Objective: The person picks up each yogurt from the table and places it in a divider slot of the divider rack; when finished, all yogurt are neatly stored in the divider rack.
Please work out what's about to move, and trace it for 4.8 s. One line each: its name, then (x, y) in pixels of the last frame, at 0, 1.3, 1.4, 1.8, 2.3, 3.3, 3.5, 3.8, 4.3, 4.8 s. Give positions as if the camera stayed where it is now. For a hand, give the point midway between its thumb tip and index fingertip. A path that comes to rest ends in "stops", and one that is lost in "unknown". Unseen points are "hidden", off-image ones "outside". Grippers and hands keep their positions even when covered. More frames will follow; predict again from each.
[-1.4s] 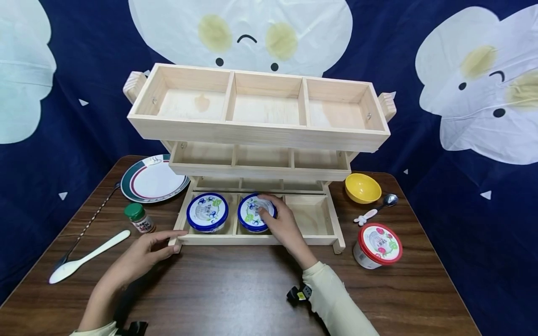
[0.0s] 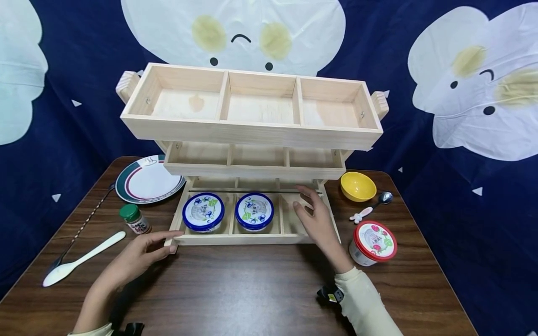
right hand: (289, 195) (361, 200) (364, 202) (379, 209) (386, 223) (382, 233) (379, 234) (377, 235) (376, 236) (382, 231)

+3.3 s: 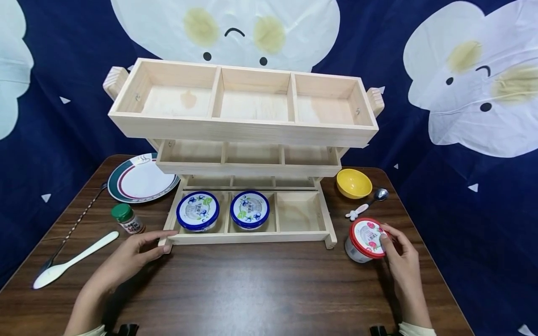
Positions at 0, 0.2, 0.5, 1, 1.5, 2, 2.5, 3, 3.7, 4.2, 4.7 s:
red-lidded yogurt cup: (367, 241) (367, 241) (367, 241) (368, 240) (372, 235) (371, 221) (362, 214) (350, 209) (330, 208) (313, 206) (303, 205)
right hand: (377, 230) (375, 231) (373, 233) (372, 234) (378, 228) (376, 214) (366, 205) (354, 201) (332, 198) (314, 197) (305, 195)

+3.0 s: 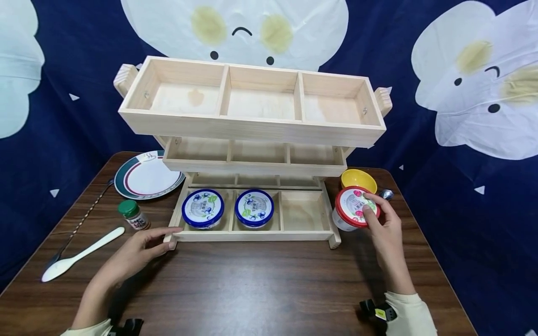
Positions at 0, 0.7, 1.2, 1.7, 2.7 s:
red-lidded yogurt cup: (356, 209) (335, 207) (318, 205) (308, 204) (300, 208)
right hand: (359, 201) (337, 198) (319, 197) (310, 195) (303, 199)

